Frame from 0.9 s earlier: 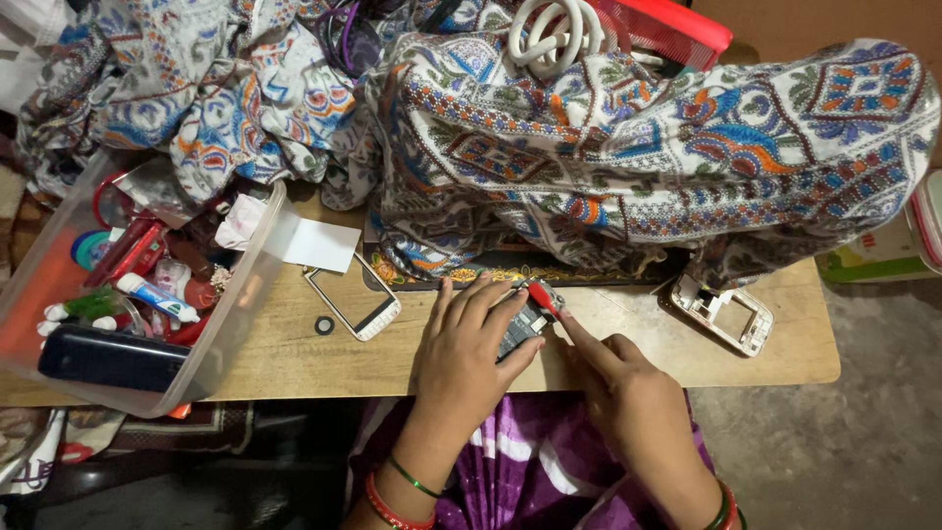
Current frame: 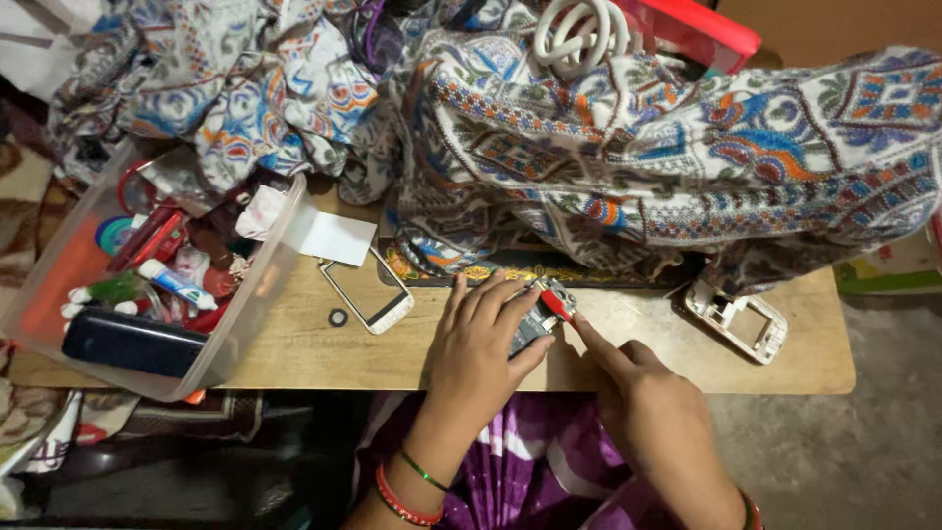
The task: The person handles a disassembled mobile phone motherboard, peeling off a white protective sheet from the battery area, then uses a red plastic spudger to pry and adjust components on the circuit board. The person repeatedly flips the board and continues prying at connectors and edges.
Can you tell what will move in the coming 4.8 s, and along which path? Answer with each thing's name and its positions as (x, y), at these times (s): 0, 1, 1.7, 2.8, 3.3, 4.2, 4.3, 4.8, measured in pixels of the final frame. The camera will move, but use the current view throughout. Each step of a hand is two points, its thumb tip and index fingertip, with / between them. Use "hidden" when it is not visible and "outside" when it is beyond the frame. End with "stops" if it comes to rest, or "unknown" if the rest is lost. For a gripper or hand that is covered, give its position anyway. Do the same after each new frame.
red plastic brush-like tool: (559, 308) hidden hidden (562, 328) (572, 320) (581, 311) (568, 324) (583, 315)
left hand: (547, 340)/(530, 292) (548, 342)/(531, 289) (549, 339)/(532, 286) (556, 351)/(531, 285) (543, 344)/(509, 292) stops
right hand: (594, 372)/(573, 310) (741, 402)/(711, 381) (735, 417)/(709, 394) (599, 396)/(586, 340) (604, 393)/(594, 337) (616, 396)/(591, 336) (617, 392)/(596, 333) (617, 394)/(594, 345)

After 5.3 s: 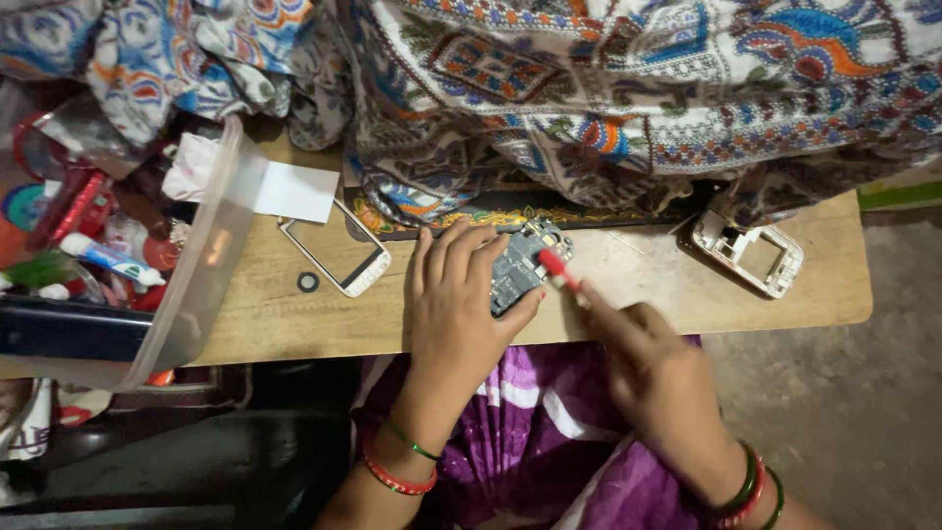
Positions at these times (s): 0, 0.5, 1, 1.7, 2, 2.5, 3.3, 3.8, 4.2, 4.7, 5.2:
red plastic brush-like tool: (562, 272) (565, 269) (581, 257) (541, 301) (546, 297) (525, 313) (528, 308) (535, 303) (531, 304) (527, 308) (562, 282)
left hand: (539, 290)/(499, 239) (537, 290)/(500, 237) (536, 290)/(497, 239) (532, 328)/(490, 238) (491, 312)/(490, 260) (495, 301)/(488, 255) stops
right hand: (621, 342)/(593, 281) (609, 343)/(589, 281) (614, 342)/(594, 294) (596, 372)/(574, 312) (589, 362)/(574, 309) (582, 389)/(552, 323) (576, 377)/(554, 312) (581, 379)/(560, 313) (591, 380)/(565, 317) (584, 381)/(555, 320) (604, 362)/(589, 301)

